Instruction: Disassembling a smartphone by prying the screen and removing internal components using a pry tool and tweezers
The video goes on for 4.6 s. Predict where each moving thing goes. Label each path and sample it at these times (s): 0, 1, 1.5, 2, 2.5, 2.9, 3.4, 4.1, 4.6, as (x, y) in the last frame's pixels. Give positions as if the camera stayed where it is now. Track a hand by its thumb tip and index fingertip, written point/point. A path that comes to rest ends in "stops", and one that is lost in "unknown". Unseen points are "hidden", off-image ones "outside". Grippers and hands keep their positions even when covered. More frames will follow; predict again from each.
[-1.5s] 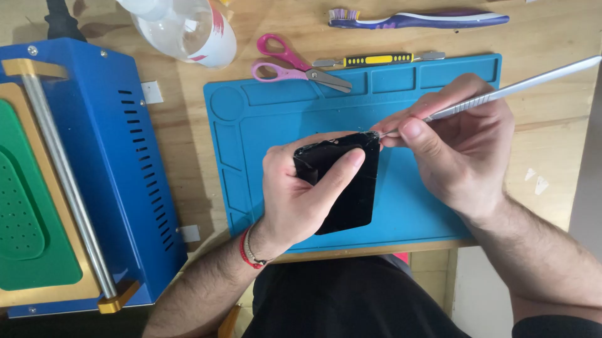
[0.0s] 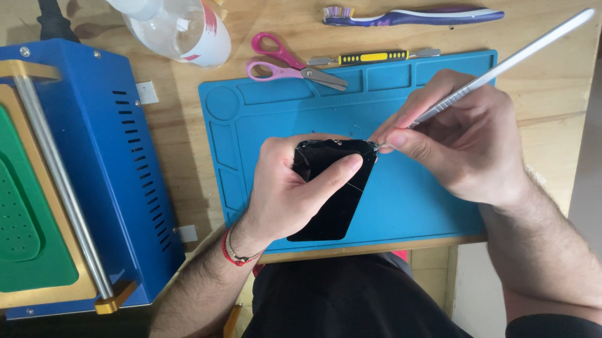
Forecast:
black smartphone with cracked screen: (330, 190) (319, 183) (329, 188) (328, 188) (327, 187) (326, 188) (326, 188) (324, 185) (325, 181)
silver metal scalpel: (485, 79) (439, 101) (484, 83) (488, 83) (487, 85) (488, 84) (489, 112) (481, 96) (421, 96)
left hand: (359, 158)/(363, 160) (342, 143)/(346, 149) (356, 148)/(339, 178) (356, 149)/(336, 178) (356, 148)/(331, 179) (354, 150)/(334, 177) (352, 147)/(363, 148) (350, 146)/(363, 140) (348, 141)/(358, 136)
right hand: (387, 141)/(399, 126) (370, 164)/(375, 148) (387, 128)/(395, 118) (389, 129)/(398, 118) (384, 132)/(399, 119) (388, 138)/(400, 125) (385, 138)/(388, 129) (386, 129)/(397, 118) (402, 123)/(390, 116)

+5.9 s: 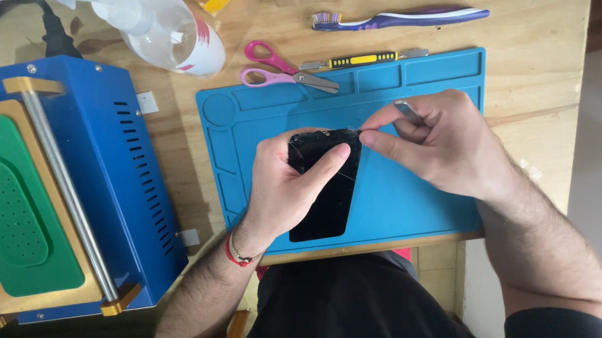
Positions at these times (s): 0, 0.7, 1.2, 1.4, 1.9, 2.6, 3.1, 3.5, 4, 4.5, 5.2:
silver metal scalpel: (414, 117) (398, 120) (490, 90) (473, 79) (435, 87) (447, 76) (453, 76) (453, 75) (450, 70) (448, 70) (449, 76)
left hand: (346, 145)/(337, 163) (345, 145)/(325, 170) (354, 159)/(357, 165) (355, 156)/(355, 162) (350, 152)/(355, 145) (348, 148)/(329, 174) (349, 150)/(326, 177) (351, 151)/(326, 178) (354, 157)/(354, 166) (356, 158)/(356, 167) (356, 160)/(360, 168)
right hand: (368, 139)/(364, 138) (374, 134)/(365, 133) (532, 46)/(428, 94) (480, 75)/(445, 76) (386, 118)/(395, 99) (386, 112)/(414, 90) (373, 125)/(387, 113) (377, 124)/(388, 116) (376, 128)/(389, 122) (377, 133)/(392, 124) (377, 139)/(388, 128)

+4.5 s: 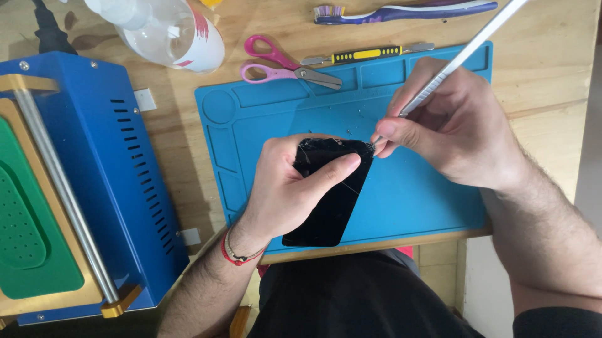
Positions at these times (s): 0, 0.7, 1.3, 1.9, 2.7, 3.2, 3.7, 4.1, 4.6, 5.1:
black smartphone with cracked screen: (325, 192) (324, 193) (322, 191) (323, 196) (323, 193) (324, 196) (324, 200) (327, 201) (339, 180) (329, 175)
silver metal scalpel: (453, 65) (455, 71) (463, 70) (451, 76) (437, 68) (447, 70) (461, 81) (454, 84) (432, 41) (431, 49)
left hand: (358, 156)/(358, 166) (358, 158)/(362, 166) (353, 154)/(351, 169) (359, 162)/(366, 167) (358, 156)/(359, 170) (358, 158)/(332, 183) (361, 167)/(355, 185) (363, 170)/(363, 181) (372, 136)/(333, 160) (365, 138)/(358, 159)
right hand: (380, 131)/(395, 121) (380, 136)/(392, 125) (380, 129)/(392, 120) (387, 144)/(396, 128) (379, 129)/(394, 122) (389, 128)/(401, 115) (389, 146)/(395, 128) (393, 150)/(402, 133) (391, 110)/(391, 98) (386, 111)/(391, 100)

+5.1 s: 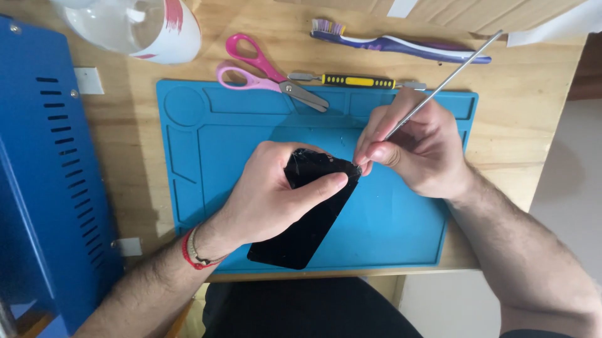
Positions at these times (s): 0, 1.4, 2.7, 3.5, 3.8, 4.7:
silver metal scalpel: (431, 97) (426, 100) (418, 102) (412, 105) (417, 105) (407, 109)
left hand: (348, 176)/(336, 195) (349, 172)/(334, 195) (350, 175)/(327, 197) (348, 172)/(327, 193) (350, 174)/(320, 195) (347, 169)/(319, 190)

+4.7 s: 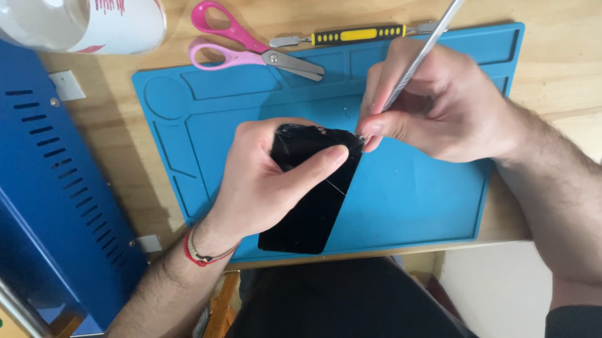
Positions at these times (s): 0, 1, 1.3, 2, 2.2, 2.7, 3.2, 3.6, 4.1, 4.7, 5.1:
silver metal scalpel: (416, 62) (415, 58) (415, 58) (428, 47) (421, 55) (413, 58) (411, 65) (385, 119) (416, 97) (397, 124) (404, 111)
left hand: (346, 147)/(316, 175) (351, 149)/(314, 179) (343, 141)/(295, 175) (349, 146)/(299, 178) (348, 146)/(297, 177) (345, 141)/(298, 174) (346, 151)/(301, 184) (346, 154)/(334, 174) (346, 160)/(317, 186) (348, 160)/(336, 182) (344, 157)/(314, 186)
right hand: (369, 133)/(378, 113) (373, 124)/(381, 107) (373, 124)/(381, 110) (388, 96)/(396, 75) (371, 122)/(380, 98) (377, 107)/(386, 90) (390, 107)/(372, 116) (359, 145)/(375, 151) (366, 126)/(354, 119) (362, 146)/(363, 143) (391, 95)/(386, 103)

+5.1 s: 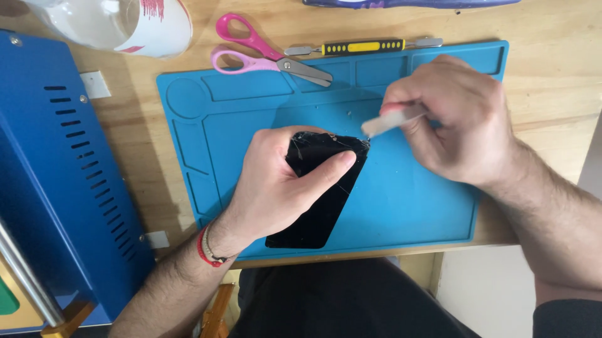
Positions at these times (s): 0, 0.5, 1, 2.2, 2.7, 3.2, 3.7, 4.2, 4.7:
silver metal scalpel: (406, 115) (400, 142) (380, 157) (389, 151) (419, 113) (396, 147) (402, 134) (512, 56) (460, 66)
left hand: (353, 153)/(325, 181) (352, 156)/(354, 169) (356, 159)/(348, 162) (354, 153)/(345, 167) (358, 157)/(351, 173) (358, 157)/(347, 178) (354, 156)/(340, 175) (357, 157)/(322, 182) (358, 157)/(317, 181)
right hand: (396, 99)/(390, 108) (373, 141)/(368, 148) (367, 168)/(381, 142) (367, 147)/(373, 143) (400, 104)/(380, 114) (369, 138)/(369, 147) (374, 140)/(361, 136) (481, 62)/(404, 84) (389, 132)/(387, 118)

